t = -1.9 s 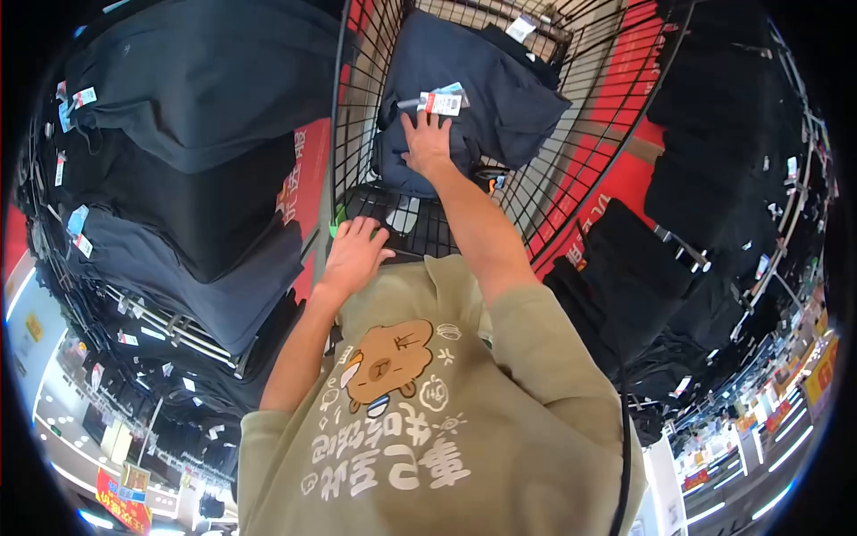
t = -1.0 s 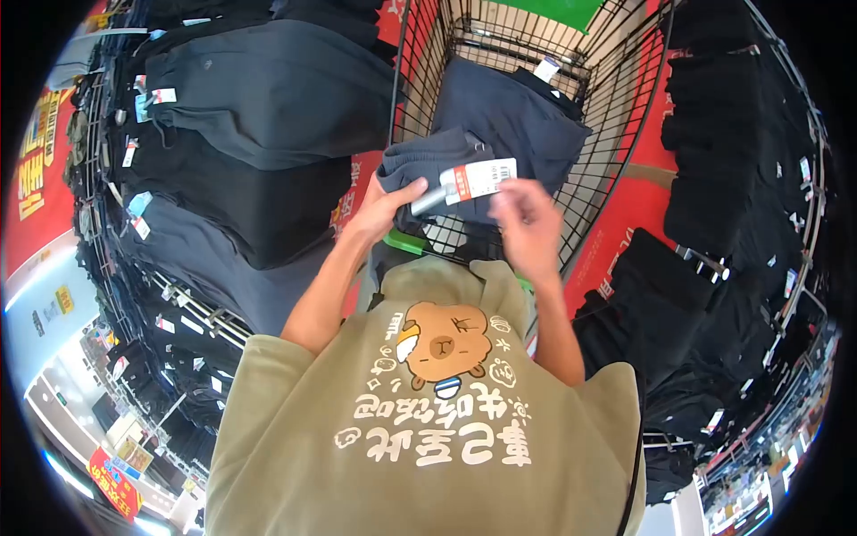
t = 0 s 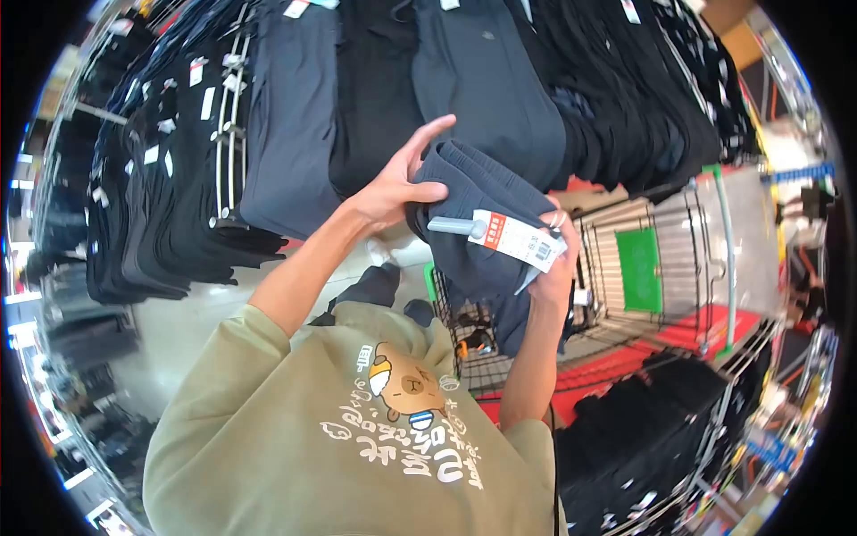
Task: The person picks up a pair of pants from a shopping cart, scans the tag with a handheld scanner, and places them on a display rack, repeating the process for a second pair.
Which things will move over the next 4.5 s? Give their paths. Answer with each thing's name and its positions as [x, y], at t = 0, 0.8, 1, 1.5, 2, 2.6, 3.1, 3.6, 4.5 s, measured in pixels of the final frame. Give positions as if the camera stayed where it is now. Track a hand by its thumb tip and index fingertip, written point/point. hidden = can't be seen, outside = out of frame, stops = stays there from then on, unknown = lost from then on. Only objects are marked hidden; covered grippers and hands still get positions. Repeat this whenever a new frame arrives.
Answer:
blue-gray pants: [485, 221] [252, 124] [206, 111] [199, 117] [221, 120] [261, 78] [300, 118] [283, 132] [296, 105]
left hand: [448, 191]/[457, 129] [190, 105]/[201, 83] [161, 95]/[164, 80] [142, 76]/[149, 62] [209, 128]/[228, 117] [240, 16]/[243, 9] [265, 49]/[265, 50] [258, 152]/[262, 146] [312, 122]/[315, 108]
right hand: [532, 230]/[537, 223] [309, 157]/[317, 152] [226, 184]/[246, 172] [263, 213]/[279, 196] [238, 100]/[251, 94] [282, 4]/outside [325, 26]/[339, 15] [306, 128]/[324, 129] [484, 199]/[488, 201]

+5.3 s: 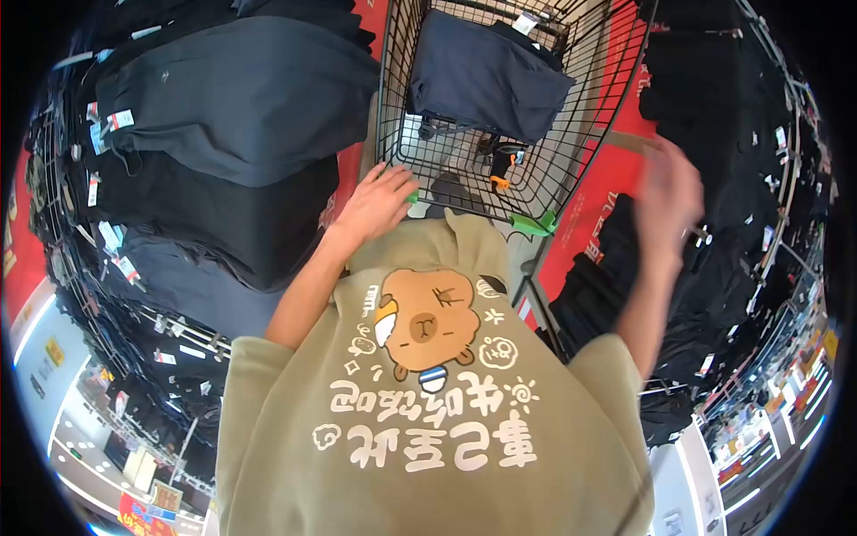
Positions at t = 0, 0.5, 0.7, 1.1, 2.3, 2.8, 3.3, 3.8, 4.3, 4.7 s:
blue-gray pants: [485, 78] [485, 78] [485, 78] [479, 75] [471, 85] [499, 77] [442, 145] [409, 132] [411, 151] [412, 154]
wire shopping cart with green trim: [502, 94] [497, 69] [508, 72] [504, 65] [509, 81] [522, 72] stops
left hand: [409, 199]/[417, 179] [420, 197]/[416, 177] [418, 199]/[417, 179] [416, 200]/[412, 182] [429, 184]/[428, 169] [510, 113]/[511, 73] [469, 134]/[477, 130] [409, 91]/[424, 89] [420, 135]/[436, 118] [436, 153]/[458, 138]
right hand: [658, 165]/[661, 142] [533, 393]/[538, 390] [536, 334]/[539, 331] [543, 65]/[548, 52] [519, 104]/[520, 94] [542, 67]/[530, 68] [523, 93]/[497, 91] [642, 386]/[643, 389] [494, 322]/[499, 317] [581, 222]/[572, 206]

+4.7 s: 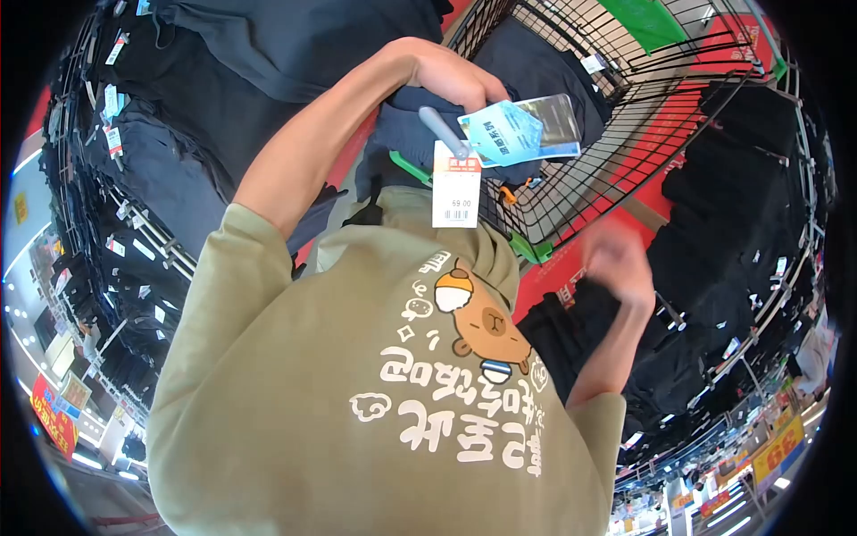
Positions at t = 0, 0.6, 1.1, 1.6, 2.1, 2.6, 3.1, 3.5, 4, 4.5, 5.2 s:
blue-gray pants: [442, 131] [466, 109] [501, 115] [455, 109] [465, 86] [464, 84] [444, 97] [270, 138] [162, 272] [150, 289] [176, 157]
black handheld barcode scanner: [514, 188] hidden hidden [528, 173] [564, 174] [539, 170] [514, 180] hidden hidden hidden hidden
left hand: [480, 134]/[503, 131] [407, 65]/[457, 83] [489, 118]/[490, 103] [432, 112]/[451, 107] [477, 103]/[467, 75] [478, 97]/[473, 74] [448, 123]/[450, 93] [214, 208]/[245, 148] [133, 324]/[125, 299] [142, 326]/[139, 303] [86, 203]/[94, 191]
right hand: [586, 260]/[582, 242] [541, 109]/[524, 99] [551, 126]/[553, 113] [502, 165]/[527, 171] [541, 208]/[553, 180] [516, 201]/[531, 185] [525, 144]/[535, 132] [289, 121]/[296, 103] [202, 280]/[213, 236] [180, 310]/[195, 271] [96, 161]/[103, 135]

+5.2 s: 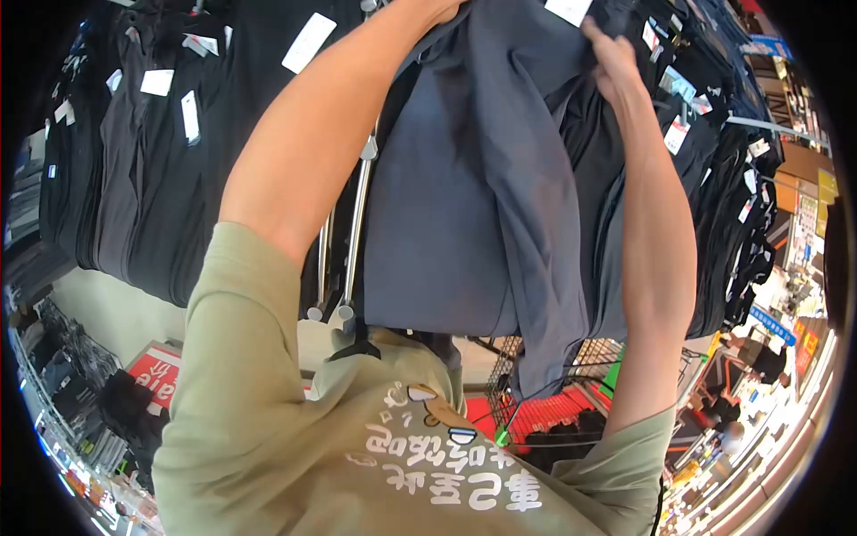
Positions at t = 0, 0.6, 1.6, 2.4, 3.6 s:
blue-gray pants: [529, 174] [513, 192] [497, 208] [456, 190] [457, 180]
left hand: outside [489, 101]/[471, 70] [500, 227]/[501, 224] [424, 266]/[401, 238] [481, 47]/[481, 21]
right hand: [576, 19]/[588, 26] [544, 91]/[537, 96] [559, 188]/[534, 184] [523, 252]/[523, 249] [535, 71]/[553, 62]

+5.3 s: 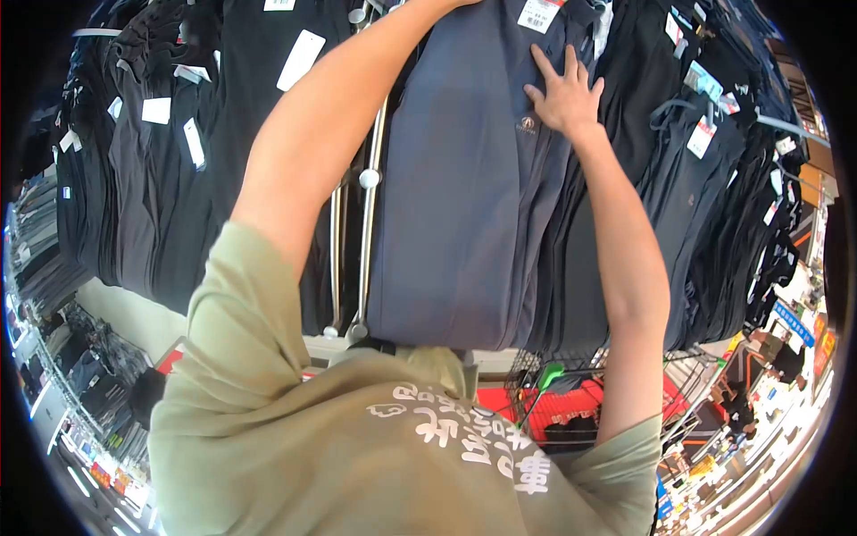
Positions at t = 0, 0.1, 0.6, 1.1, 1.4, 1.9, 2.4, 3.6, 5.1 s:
blue-gray pants: [462, 181] [480, 204] stops
charcoal gray pants: hidden hidden [572, 354] [572, 354] [572, 354] [574, 356] [584, 398] [599, 378] [594, 384]
black handheld barcode scanner: hidden hidden hidden [528, 380] [528, 380] [528, 380] hidden [595, 434] [544, 388]
wire shopping cart with green trim: [589, 395] [589, 395] [589, 395] [589, 395] [589, 410] [593, 404] [608, 433] stops
left hand: outside [450, 6]/outside [491, 330]/[500, 332] [564, 406]/[566, 407] [551, 399]/[551, 395] [549, 396]/[550, 393] [581, 401]/[589, 401] [630, 388]/[619, 389] [621, 387]/[614, 393]
right hand: [534, 86]/[539, 48] [548, 101]/[556, 69] [559, 440]/[563, 438] [560, 411]/[561, 407] [549, 387]/[547, 387] [557, 375]/[549, 376] [583, 416]/[579, 410] [583, 434]/[586, 426] [544, 392]/[542, 393]

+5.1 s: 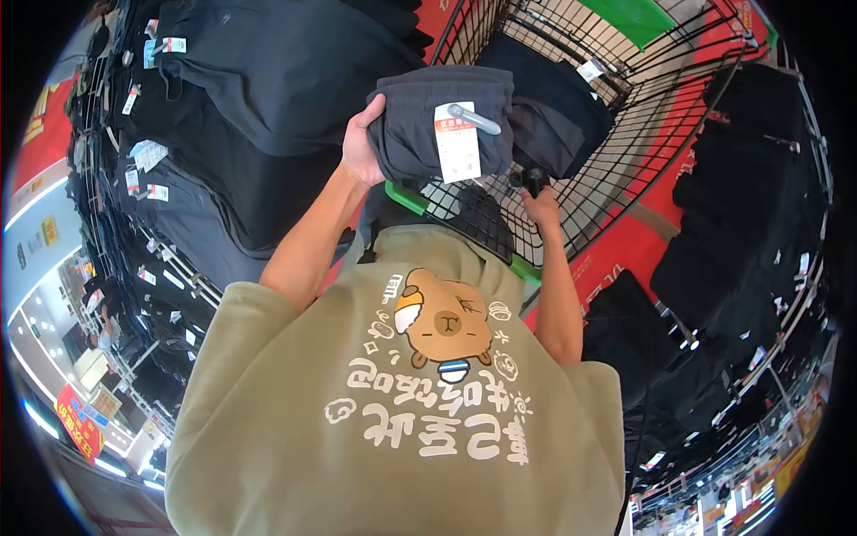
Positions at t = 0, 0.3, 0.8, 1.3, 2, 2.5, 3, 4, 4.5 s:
charcoal gray pants: [449, 123] [446, 126] [496, 135] [500, 126] [523, 139] [486, 187] [439, 265] [372, 368] [342, 396]
black handheld barcode scanner: [534, 182] [527, 200] [523, 210] [523, 210] [523, 210] hidden hidden hidden hidden
wire shopping cart with green trim: [562, 114] [562, 114] [562, 114] [562, 114] [565, 112] [509, 157] [470, 233] [358, 376] [338, 404]
left hand: [380, 97]/[428, 98] [376, 101]/[421, 103] [452, 116]/[479, 124] [457, 99]/[469, 105] [440, 202]/[436, 190] [415, 242]/[414, 223] [378, 318]/[383, 301] [335, 397]/[337, 392] [313, 413]/[316, 412]
right hand: [521, 189]/[539, 190] [523, 182]/[540, 173] [522, 161]/[527, 126] [530, 130]/[518, 132] [550, 178]/[561, 177] [503, 262]/[522, 254] [451, 326]/[470, 323] [384, 409]/[395, 407] [357, 428]/[363, 426]

